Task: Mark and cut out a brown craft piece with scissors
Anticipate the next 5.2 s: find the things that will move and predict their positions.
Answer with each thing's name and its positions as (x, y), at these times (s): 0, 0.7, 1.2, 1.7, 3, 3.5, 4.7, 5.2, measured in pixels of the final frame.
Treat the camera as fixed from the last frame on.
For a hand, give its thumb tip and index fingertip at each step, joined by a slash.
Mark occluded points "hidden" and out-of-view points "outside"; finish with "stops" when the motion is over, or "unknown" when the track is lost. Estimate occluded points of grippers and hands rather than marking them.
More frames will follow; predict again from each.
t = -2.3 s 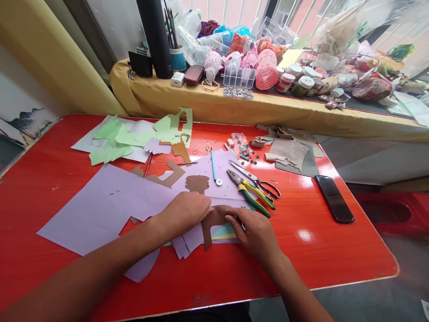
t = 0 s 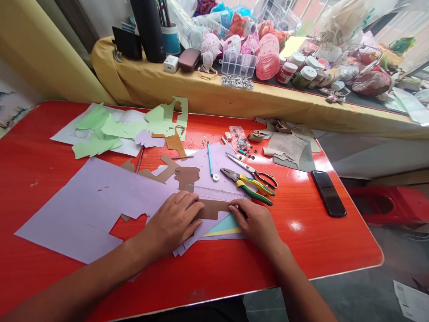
clear plastic ruler: (216, 191) (216, 193) (217, 193) (219, 204) (208, 198) (207, 197) stops
left hand: (197, 216)/(201, 210) (200, 206)/(201, 207) (199, 191)/(199, 189) (201, 213)/(203, 215) (195, 229)/(208, 212) stops
right hand: (232, 206)/(229, 207) (236, 197)/(232, 195) (236, 197)/(231, 195) (229, 204)/(229, 205) (223, 208)/(219, 203) stops

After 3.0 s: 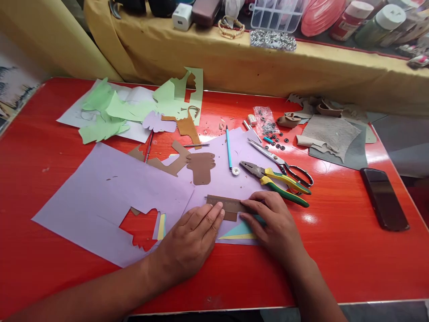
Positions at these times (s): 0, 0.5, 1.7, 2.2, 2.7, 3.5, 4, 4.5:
right hand: (244, 210)/(240, 203) (244, 209)/(240, 202) (244, 208)/(241, 202) (245, 208)/(241, 202) (244, 208)/(240, 202) (244, 208)/(240, 203) (245, 210)/(240, 204) (231, 172)/(229, 166)

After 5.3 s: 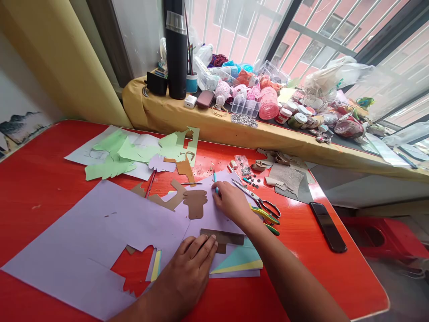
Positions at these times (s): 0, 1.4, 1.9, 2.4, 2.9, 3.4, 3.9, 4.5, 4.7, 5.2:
light blue pen: (215, 183) (241, 229) (249, 230) (251, 233) stops
right hand: (216, 193)/(212, 188) (242, 228)/(233, 230) (251, 221)/(238, 226) (245, 219)/(238, 234) stops

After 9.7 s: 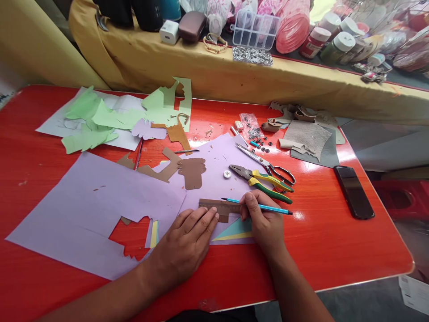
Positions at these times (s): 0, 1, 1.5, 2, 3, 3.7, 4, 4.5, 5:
L-shaped brown craft piece: (220, 210) (220, 210) (220, 210) (220, 209) (220, 210) (220, 209) (220, 209) (219, 213) (212, 207)
light blue pen: (257, 206) (256, 206) (256, 207) (256, 206) (255, 206) (254, 206) (254, 206) (243, 211) (231, 205)
right hand: (247, 192)/(240, 207) (246, 193)/(240, 208) (245, 192)/(240, 207) (245, 192)/(239, 208) (244, 192)/(239, 208) (244, 191)/(238, 207) (244, 191)/(239, 207) (231, 198)/(228, 215) (216, 193)/(217, 212)

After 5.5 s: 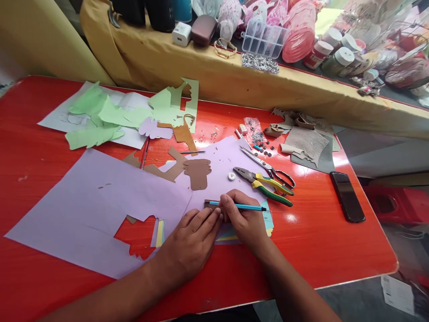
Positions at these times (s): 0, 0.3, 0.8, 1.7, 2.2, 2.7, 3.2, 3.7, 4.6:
L-shaped brown craft piece: (216, 207) (216, 207) (217, 208) (226, 212) (225, 213) (226, 214) (227, 220) (227, 220) (230, 216)
clear plastic ruler: hidden hidden hidden (233, 218) (236, 218) (240, 219) (220, 181) (201, 145) (210, 146)
light blue pen: (235, 206) (235, 206) (238, 205) (259, 210) (264, 198) (237, 152) (216, 145) stops
left hand: (211, 234)/(224, 216) (211, 234)/(223, 216) (212, 234)/(224, 216) (213, 233)/(224, 216) (211, 234)/(224, 219) (209, 233)/(222, 220) (205, 232)/(222, 226) (175, 153)/(181, 156) (216, 207)/(219, 206)
right hand: (222, 194)/(221, 211) (221, 195)/(220, 211) (225, 195)/(225, 212) (245, 197)/(243, 213) (247, 186)/(245, 198) (242, 151)/(233, 142) (270, 172)/(263, 167) (281, 177)/(271, 177) (282, 185)/(276, 184)

